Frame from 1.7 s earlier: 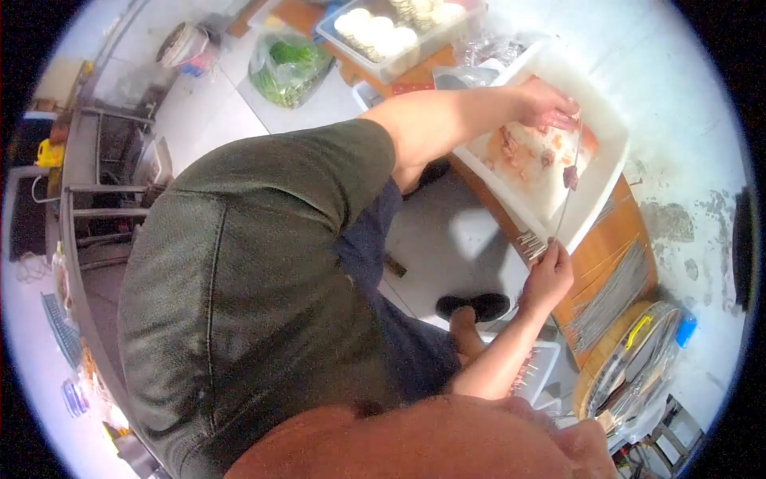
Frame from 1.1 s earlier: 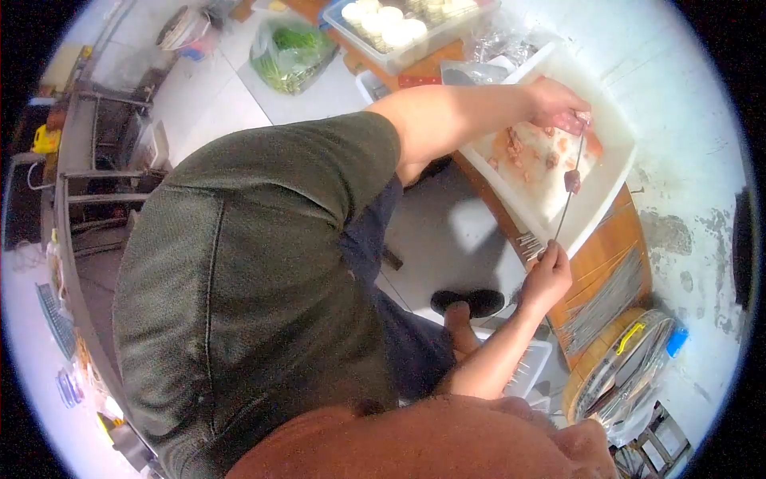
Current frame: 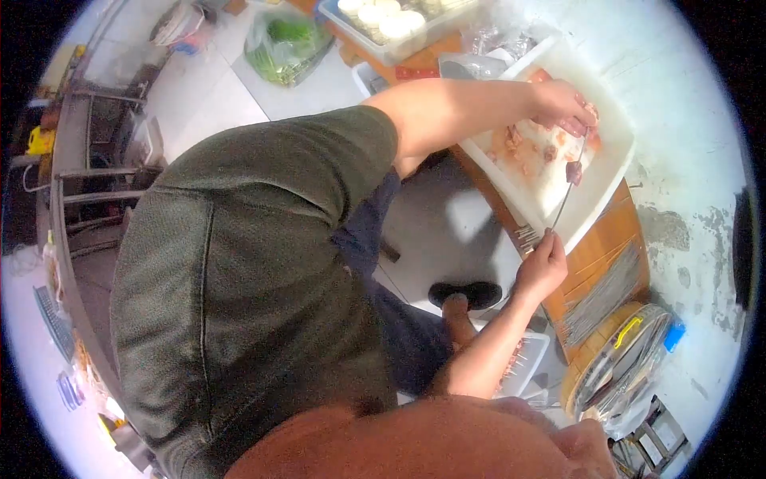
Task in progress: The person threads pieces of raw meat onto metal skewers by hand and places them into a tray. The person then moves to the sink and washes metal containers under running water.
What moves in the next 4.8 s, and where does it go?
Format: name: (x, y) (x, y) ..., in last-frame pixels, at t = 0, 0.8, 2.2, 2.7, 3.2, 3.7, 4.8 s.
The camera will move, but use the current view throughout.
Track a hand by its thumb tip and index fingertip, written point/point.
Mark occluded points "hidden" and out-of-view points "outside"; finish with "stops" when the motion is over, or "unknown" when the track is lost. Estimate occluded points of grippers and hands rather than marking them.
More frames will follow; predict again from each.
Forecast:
metal skewer: (570, 186) (571, 178) (606, 207) (630, 235) (629, 228) (629, 231) (598, 209)
dark red meat chunk: (573, 172) (575, 166) (610, 196) (635, 228) (632, 223) (633, 226) (599, 206)
pale pink meat chunk: (582, 122) (582, 120) (618, 179) (644, 211) (641, 206) (643, 207) (605, 187)
left hand: (591, 126)/(590, 130) (591, 122)/(593, 125) (558, 143)/(553, 135) (554, 151)/(550, 152) (548, 121)/(549, 121) (548, 121)/(548, 117) (586, 124)/(590, 125)
right hand: (550, 235)/(549, 232) (550, 228)/(549, 227) (580, 244)/(573, 240) (596, 274)/(590, 266) (594, 271)/(590, 263) (594, 273)/(589, 265) (575, 263)/(568, 256)

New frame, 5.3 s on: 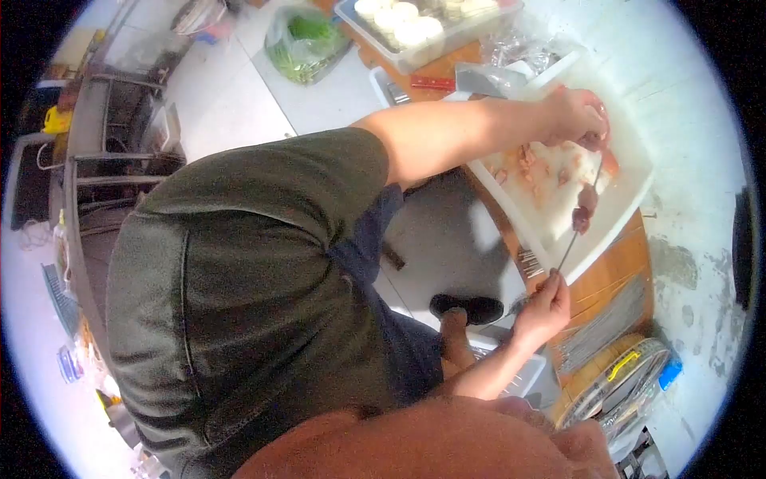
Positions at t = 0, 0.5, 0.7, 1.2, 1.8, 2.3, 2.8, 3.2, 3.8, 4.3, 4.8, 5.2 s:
metal skewer: (580, 224) (578, 226) (579, 226) (580, 228) (581, 225) (577, 219) (575, 208) (575, 197) (585, 197) (613, 348) (471, 407) hidden
dark red meat chunk: (582, 219) (579, 223) (581, 223) (581, 225) (582, 220) (581, 212) (581, 197) (581, 187) (591, 184) (630, 334) hidden hidden
pale pink meat chunk: (588, 199) (587, 201) (589, 201) (590, 202) (590, 199) (589, 193) hidden hidden hidden (641, 321) hidden hidden
raw meat piece: (597, 129) (601, 141) (603, 143) (605, 153) hidden hidden hidden hidden hidden (655, 310) hidden hidden
left hand: (603, 132)/(604, 127) (609, 143)/(610, 144) (612, 143)/(611, 144) (615, 152)/(616, 155) (616, 152)/(613, 161) (616, 152)/(612, 163) (607, 158)/(603, 164) (593, 167)/(607, 171) (614, 158)/(607, 170) (582, 141)/(578, 138) (536, 141)/(536, 137) (525, 151)/(526, 146)
right hand: (555, 276)/(552, 272) (552, 278)/(547, 276) (553, 278)/(549, 274) (554, 278)/(547, 276) (554, 273)/(553, 273) (549, 264)/(547, 262) (551, 247)/(544, 246) (553, 237)/(544, 235) (562, 232)/(551, 231) (572, 373)/(568, 366) (455, 409)/(451, 404) (461, 395)/(460, 390)

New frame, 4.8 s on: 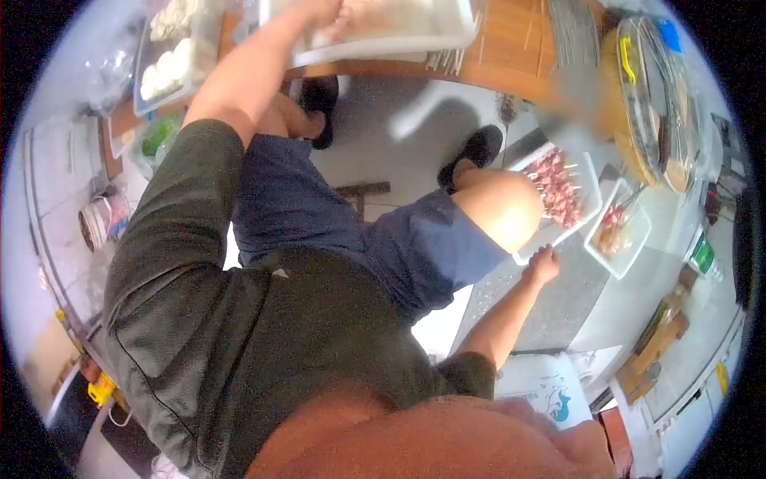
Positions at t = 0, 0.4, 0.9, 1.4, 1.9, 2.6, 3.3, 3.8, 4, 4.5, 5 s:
left hand: outside (332, 14)/(330, 10) (342, 6)/(333, 2) outside outside outside outside outside outside outside outside
right hand: (549, 245)/(543, 244) (544, 228)/(539, 226) (539, 189)/(534, 189) (520, 61)/(528, 70) (470, 36)/(482, 34) (524, 6)/(518, 11) (410, 42)/(403, 41) (414, 52)/(409, 53) (412, 50)/(406, 52) (413, 46)/(409, 46) (407, 41)/(404, 42)

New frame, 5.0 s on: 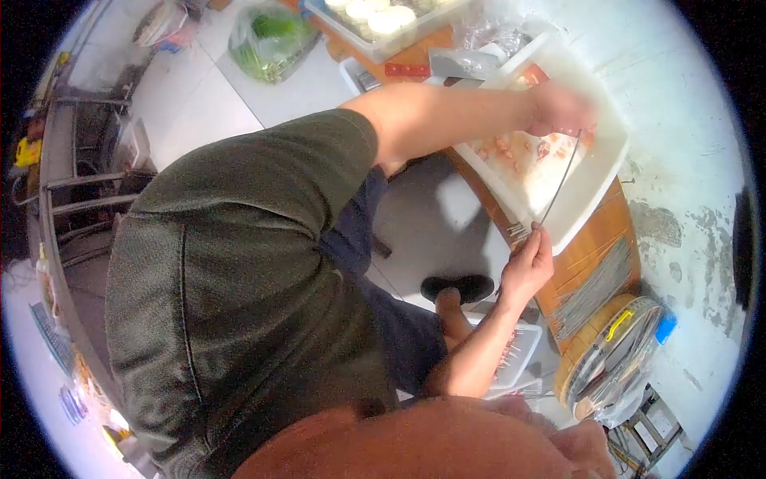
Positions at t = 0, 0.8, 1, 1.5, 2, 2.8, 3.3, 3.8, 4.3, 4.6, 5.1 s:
metal skewer: (561, 183) (559, 180) (563, 179) (560, 177) (560, 176) (560, 178) (564, 170) (562, 168) (558, 166) (564, 161) (571, 166)
red meat chunk: (577, 126) (576, 124) (578, 123) (575, 121) hidden hidden (581, 113) (578, 115) (578, 116) (582, 124) (578, 152)
left hand: (590, 120)/(587, 120) (587, 118)/(584, 121) (590, 119)/(584, 124) (588, 116)/(585, 122) (584, 121)/(581, 124) (586, 123)/(583, 130) (586, 106)/(588, 118) (588, 105)/(587, 115) (585, 99)/(587, 109) (594, 119)/(591, 130) (593, 140)/(588, 155)
right hand: (535, 232)/(530, 225) (536, 228)/(533, 222) (539, 229)/(537, 223) (538, 226)/(534, 218) (538, 228)/(535, 221) (540, 228)/(535, 219) (542, 226)/(537, 217) (538, 224)/(533, 217) (535, 217)/(532, 210) (540, 207)/(535, 200) (552, 198)/(550, 193)

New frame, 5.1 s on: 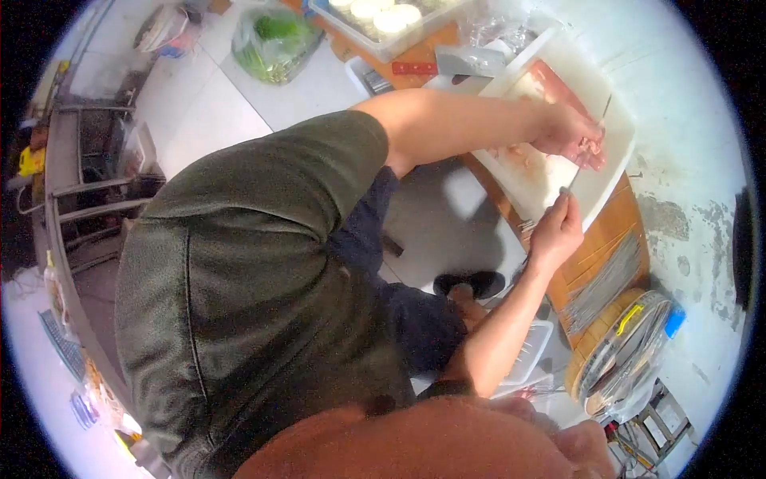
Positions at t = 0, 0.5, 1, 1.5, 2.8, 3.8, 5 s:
metal skewer: (582, 163) (593, 191) (601, 193) (576, 184) (565, 166) (568, 167) (572, 165)
red meat chunk: (588, 148) (598, 178) (606, 182) (582, 167) (568, 155) (571, 153) (575, 150)
small fatty meat piece: hidden hidden (551, 140) (585, 110) (582, 92) (586, 99) (585, 105)
left hand: (601, 136)/(597, 152) (505, 150)/(521, 151) (539, 151)/(540, 149) (592, 115)/(586, 124) (588, 87)/(590, 98) (591, 104)/(593, 116) (586, 107)/(595, 121)
right hand: (563, 196)/(561, 190) (570, 229)/(570, 227) (578, 234)/(574, 229) (558, 228)/(554, 222) (548, 219)/(543, 213) (549, 216)/(546, 210) (554, 217)/(550, 210)

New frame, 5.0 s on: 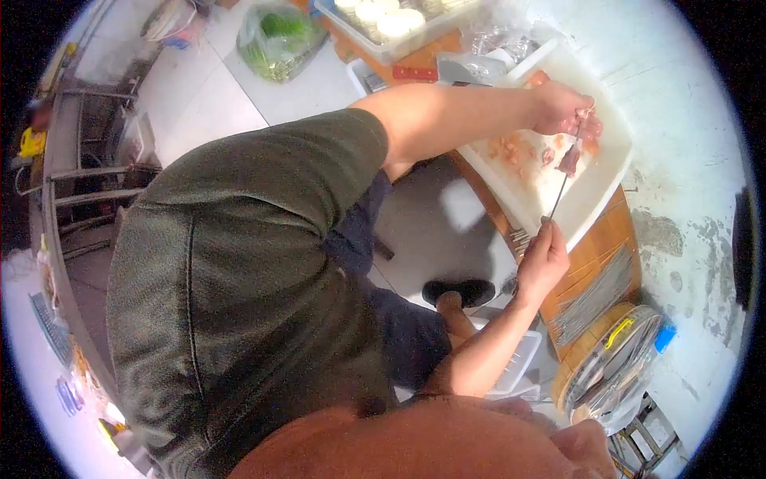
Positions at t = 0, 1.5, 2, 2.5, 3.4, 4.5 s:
metal skewer: (566, 175) (589, 204) (606, 209) (610, 229) (587, 211) (573, 193)
red meat chunk: (570, 160) (591, 195) (609, 202) (615, 225) (590, 203) (577, 183)
small fatty meat piece: (583, 116) (598, 184) (618, 190) (625, 213) (598, 190) (584, 168)
left hand: (583, 119)/(592, 133) (518, 151)/(508, 146) (522, 143)/(515, 140) (550, 162)/(546, 159) (589, 120)/(587, 131) (596, 123)/(598, 130)
right hand: (546, 226)/(542, 220) (561, 243)/(557, 238) (576, 250)/(571, 242) (580, 267)/(574, 258) (558, 258)/(553, 248) (549, 243)/(543, 235)

